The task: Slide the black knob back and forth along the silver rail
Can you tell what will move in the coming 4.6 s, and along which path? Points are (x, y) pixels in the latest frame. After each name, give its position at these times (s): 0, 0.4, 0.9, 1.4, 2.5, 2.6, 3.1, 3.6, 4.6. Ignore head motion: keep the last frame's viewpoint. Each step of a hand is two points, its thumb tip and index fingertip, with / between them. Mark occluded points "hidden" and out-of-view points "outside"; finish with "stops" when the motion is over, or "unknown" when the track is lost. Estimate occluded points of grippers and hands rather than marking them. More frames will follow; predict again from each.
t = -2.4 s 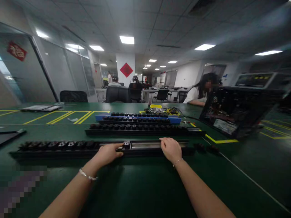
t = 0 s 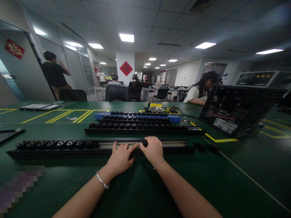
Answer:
black knob-like socket module: (145, 143) (149, 142) (156, 142) (161, 141) (174, 141) (174, 141) (181, 141) (186, 140) (199, 142)
left hand: (133, 158)/(138, 144) (131, 158)/(135, 146) (131, 157)/(136, 146) (131, 156)/(136, 146) (131, 155)/(135, 147) (131, 155)/(135, 147) (131, 154)/(135, 147) (130, 153)/(133, 143) (131, 153)/(130, 149)
right hand: (141, 143)/(144, 141) (148, 143)/(149, 143) (154, 142)/(156, 142) (159, 142)/(161, 143) (171, 142)/(173, 143) (172, 142)/(174, 143) (179, 141)/(181, 142) (182, 141)/(184, 141) (192, 141)/(195, 142)

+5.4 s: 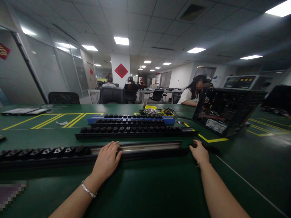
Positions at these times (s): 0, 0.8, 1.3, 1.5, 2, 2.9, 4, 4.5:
black knob-like socket module: (81, 150) (82, 148) (84, 146) (85, 147) (102, 147) (110, 149) (124, 147) (128, 146)
left hand: (120, 152)/(120, 148) (86, 148)/(83, 148) (89, 146)/(86, 146) (91, 146)/(87, 145) (105, 147)/(101, 142) (114, 157)/(106, 143) (125, 158)/(120, 145) (127, 158)/(123, 144)
right hand: (191, 145)/(193, 141) (166, 143)/(162, 142) (166, 142)/(163, 142) (167, 141)/(163, 142) (168, 141)/(163, 141) (166, 141)/(163, 141) (166, 142)/(162, 141) (132, 150)/(133, 142)

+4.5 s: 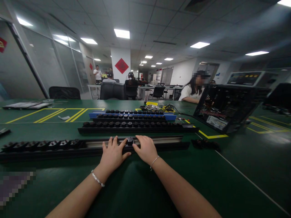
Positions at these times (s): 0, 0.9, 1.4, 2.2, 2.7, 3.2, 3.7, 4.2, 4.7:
black knob-like socket module: (130, 140) (135, 140) (141, 140) (150, 140) (158, 138) (165, 138) (174, 137) (184, 137) (190, 137)
right hand: (134, 144)/(135, 137) (134, 142)/(135, 138) (140, 141)/(141, 137) (148, 141)/(148, 138) (156, 140)/(156, 137) (164, 140)/(163, 137) (173, 139)/(173, 135) (182, 139)/(182, 134) (186, 138)/(187, 134)

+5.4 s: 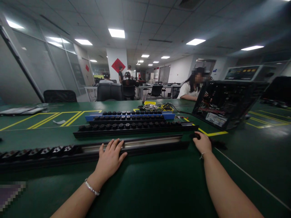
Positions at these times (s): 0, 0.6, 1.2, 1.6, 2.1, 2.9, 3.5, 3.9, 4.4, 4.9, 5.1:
black knob-like socket module: (70, 149) (79, 147) (70, 149) (75, 149) (91, 145) (101, 146) (110, 145) (117, 144) (120, 143) (127, 142) (128, 143)
left hand: (125, 152)/(123, 141) (89, 141)/(85, 138) (78, 147)/(74, 147) (85, 146)/(79, 146) (96, 145)/(91, 146) (102, 152)/(100, 146) (112, 154)/(106, 141) (119, 155)/(112, 141) (122, 154)/(116, 142) (126, 154)/(123, 142) (127, 154)/(126, 142)
right hand: (195, 138)/(194, 132) (189, 132)/(187, 126) (156, 140)/(154, 138) (158, 140)/(155, 137) (159, 140)/(156, 137) (158, 140)/(155, 138) (158, 140)/(155, 138) (157, 140)/(154, 138) (157, 140)/(154, 137) (154, 140)/(150, 136) (140, 144)/(139, 137)

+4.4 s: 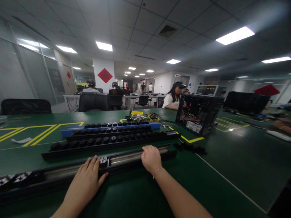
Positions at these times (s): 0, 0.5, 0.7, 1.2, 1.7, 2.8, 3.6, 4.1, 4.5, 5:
black knob-like socket module: (104, 160) (112, 158) (114, 159) (117, 159) (122, 157) (137, 154) (151, 149) (161, 147) (165, 147) (174, 146)
left hand: (106, 174)/(99, 159) (110, 173)/(107, 158) (112, 172)/(111, 158) stops
right hand: (144, 152)/(141, 149) (141, 152)/(137, 148) (127, 159)/(125, 151) (115, 161)/(117, 156) (120, 159)/(121, 154) (136, 156)/(135, 152) (150, 152)/(149, 149) (160, 150)/(159, 146) (164, 149)/(163, 144) (172, 147)/(171, 142)

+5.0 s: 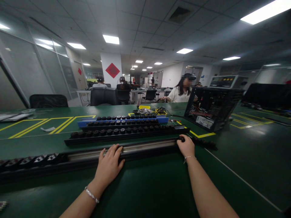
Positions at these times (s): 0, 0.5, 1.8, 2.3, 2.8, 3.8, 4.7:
black knob-like socket module: (182, 140) (184, 138) (186, 135) hidden hidden hidden hidden
black knob-like socket module: (62, 157) (62, 157) (62, 157) (62, 157) (57, 158) (77, 154) (89, 153)
left hand: (121, 159)/(123, 148) (121, 159)/(122, 148) (110, 153)/(109, 147) (102, 150)/(100, 143) (63, 153)/(53, 160) (82, 153)/(75, 159) (84, 155)/(82, 153)
right hand: (180, 141)/(179, 136) (182, 140)/(181, 136) (186, 137)/(186, 132) (160, 139)/(157, 137) (159, 141)/(156, 140) stops

